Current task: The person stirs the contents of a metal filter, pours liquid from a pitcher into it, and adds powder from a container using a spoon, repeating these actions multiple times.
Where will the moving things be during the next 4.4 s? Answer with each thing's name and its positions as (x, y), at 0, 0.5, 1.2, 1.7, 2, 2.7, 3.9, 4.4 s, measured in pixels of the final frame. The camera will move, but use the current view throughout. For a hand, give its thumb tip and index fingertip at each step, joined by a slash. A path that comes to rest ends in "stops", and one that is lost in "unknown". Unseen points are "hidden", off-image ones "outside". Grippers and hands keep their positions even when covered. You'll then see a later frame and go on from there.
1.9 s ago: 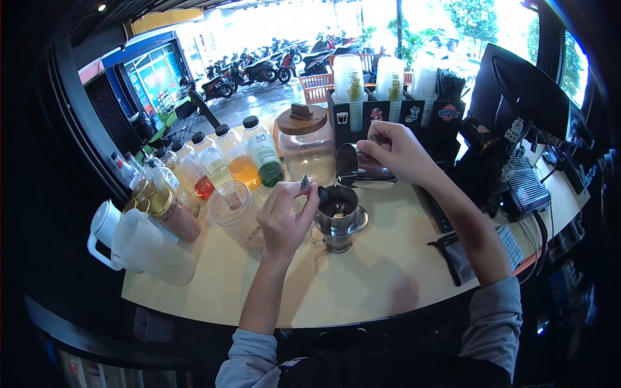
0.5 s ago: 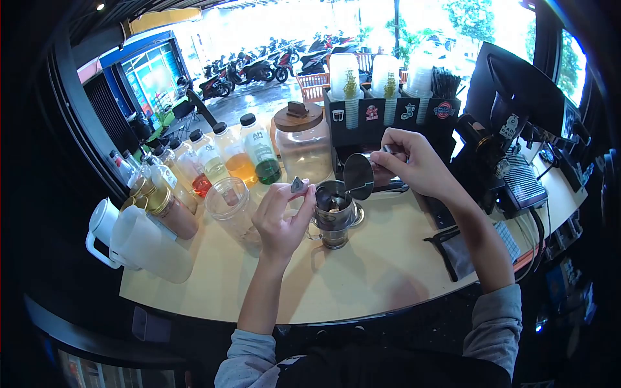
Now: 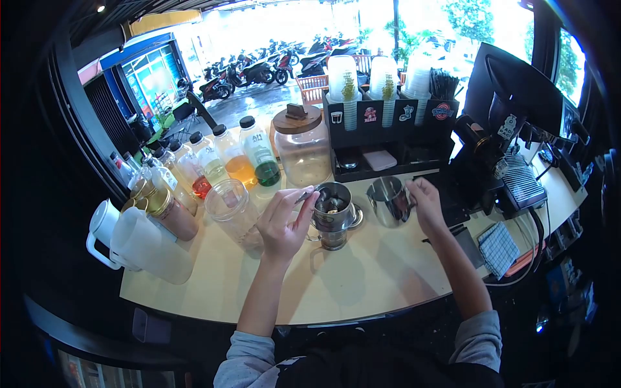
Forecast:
small steel pitcher: (390, 201) (384, 217) (380, 218) (374, 220) stops
long metal spoon: (309, 195) (317, 192) (348, 204) (341, 193) (344, 196) (361, 188) (357, 187) (367, 200)
metal coffee drip filter: (332, 206) (332, 206) (329, 202) (328, 205) (330, 207) (332, 207) (329, 201) (325, 194)
left hand: (315, 195)/(306, 190) (317, 198)/(314, 192) (341, 214)/(315, 179) (339, 223)/(320, 185) (338, 226)/(322, 187) (332, 230)/(324, 186) (338, 221)/(318, 183) (338, 214)/(310, 179)
right hand: (405, 183)/(411, 194) (404, 207)/(407, 216) (347, 211)/(340, 202) (367, 193)/(358, 195) (377, 182)/(366, 186) (376, 159)/(367, 169) (353, 177)/(356, 184) (366, 197)/(361, 197)

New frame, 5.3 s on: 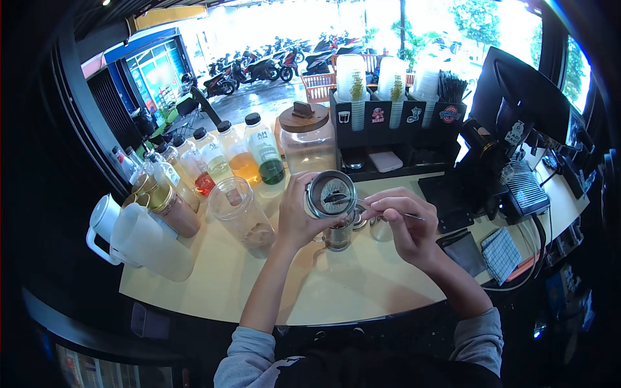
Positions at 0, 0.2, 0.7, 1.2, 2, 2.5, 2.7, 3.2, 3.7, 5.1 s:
long metal spoon: (383, 210) (387, 208) (385, 206) (419, 198) (367, 260) stops
metal coffee drip filter: (332, 195) (332, 197) (337, 207) stops
white plastic spoon: hidden hidden hidden hidden hidden hidden hidden (242, 222) (236, 221) (254, 193)
left hand: (343, 215)/(318, 175) (345, 216)/(320, 178) (345, 226)/(326, 186) (333, 234)/(302, 187) (320, 251)/(298, 219) (266, 235)/(215, 220) (273, 236)/(224, 219) (273, 238)/(229, 220) (272, 235)/(228, 219) (274, 239)/(229, 222)
right hand: (380, 211)/(374, 207) (391, 209)/(381, 206) (388, 209)/(376, 202) (441, 204)/(423, 192) (367, 288)/(365, 271) (343, 275)/(339, 262) (262, 217)/(257, 210) (233, 220)/(234, 215) (231, 208)/(232, 209) (270, 163)/(267, 166)

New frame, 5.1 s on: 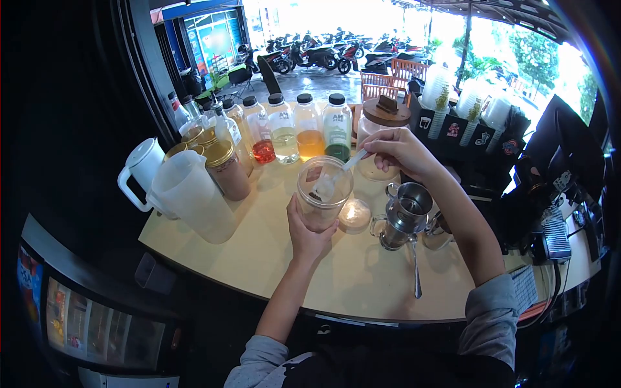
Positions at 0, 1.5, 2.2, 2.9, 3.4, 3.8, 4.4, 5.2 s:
clear plastic powder jar: (322, 194) (332, 199) (335, 197) (332, 197) (332, 198) (329, 198) (326, 194) (325, 194)
white plastic spoon: (343, 171) (351, 201) (340, 199) (355, 174) (356, 179) (386, 164) (451, 180) (452, 179)
right hand: (368, 146)/(362, 149) (362, 189)/(358, 186) (349, 192)/(344, 189) (386, 153)/(379, 155) (393, 157)/(386, 158) (426, 150)/(418, 152) (485, 170)/(480, 169) (484, 172)/(479, 170)

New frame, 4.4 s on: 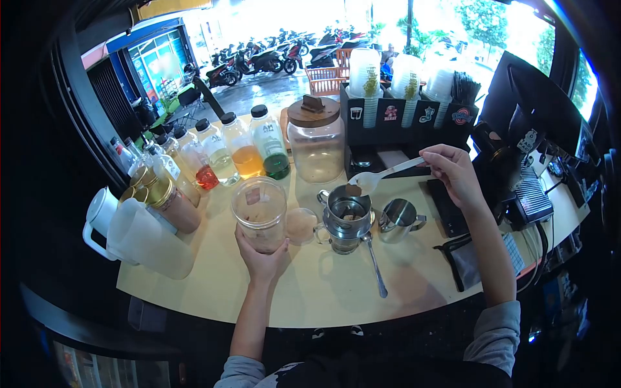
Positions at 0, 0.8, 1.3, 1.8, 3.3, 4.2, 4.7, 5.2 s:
small steel pitcher: (397, 220) (397, 220) (397, 220) (397, 220) (397, 220) (397, 218) (392, 173) (378, 174)
clear plastic powder jar: (261, 214) (259, 215) (258, 216) (258, 215) (246, 212) stops
left hand: (287, 241)/(241, 219) (286, 241)/(243, 220) (287, 241)/(241, 219) (285, 241)/(242, 220) (266, 235)/(218, 224) (356, 228)/(327, 191) (348, 230)/(326, 196) (349, 229)/(328, 197)
right hand: (426, 153)/(420, 152) (425, 156)/(419, 154) (423, 165)/(417, 161) (422, 161)/(417, 157) (331, 172)/(328, 159) (423, 210)/(421, 218) (410, 155)/(421, 161) (382, 156)/(403, 154)

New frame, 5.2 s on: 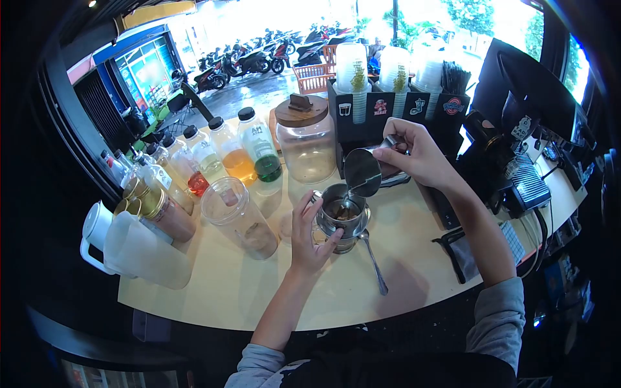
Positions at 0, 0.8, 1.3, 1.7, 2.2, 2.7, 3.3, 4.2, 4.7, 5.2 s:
small steel pitcher: (371, 171) (370, 170) (370, 169) (366, 169) (369, 166) (362, 174) (373, 168) (399, 214) (388, 222) (388, 222)
long metal spoon: (375, 263) (375, 263) (375, 263) (375, 263) (375, 263) (375, 263) (375, 263) (375, 263) (375, 263) (394, 243)
right hand: (373, 152)/(395, 149) (372, 153)/(396, 148) (375, 150)/(400, 145) (371, 149)/(394, 145) (376, 148)/(398, 144) (367, 155)/(390, 149) (376, 151)/(398, 148) (412, 199)/(418, 207) (385, 260)/(375, 252) (393, 249)/(392, 245)

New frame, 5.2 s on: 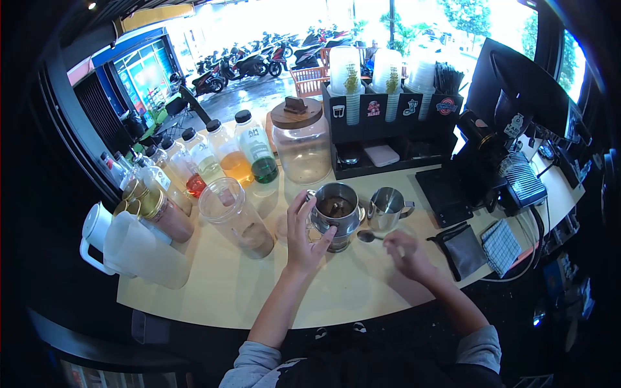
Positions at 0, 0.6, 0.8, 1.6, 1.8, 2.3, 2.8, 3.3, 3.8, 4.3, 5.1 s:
long metal spoon: (388, 241) (357, 191) (350, 193) (361, 191) (359, 202) (356, 215) (357, 217) (363, 200) (368, 181) (360, 165) (353, 154)
left hand: (336, 227)/(314, 196) (337, 229)/(313, 197) (337, 229)/(313, 197) (338, 229)/(313, 197) (338, 229)/(314, 198) (338, 229)/(314, 198) (339, 229)/(315, 198) (339, 229)/(314, 197) (349, 222)/(322, 184) stops
right hand: (387, 247)/(386, 243) (360, 197)/(358, 191) (354, 198)/(349, 193) (363, 198)/(357, 193) (359, 208)/(353, 199) (365, 227)/(353, 211) (361, 227)/(348, 211) (363, 207)/(354, 201) (366, 190)/(357, 191) (359, 177)/(353, 183) (352, 161)/(357, 178)

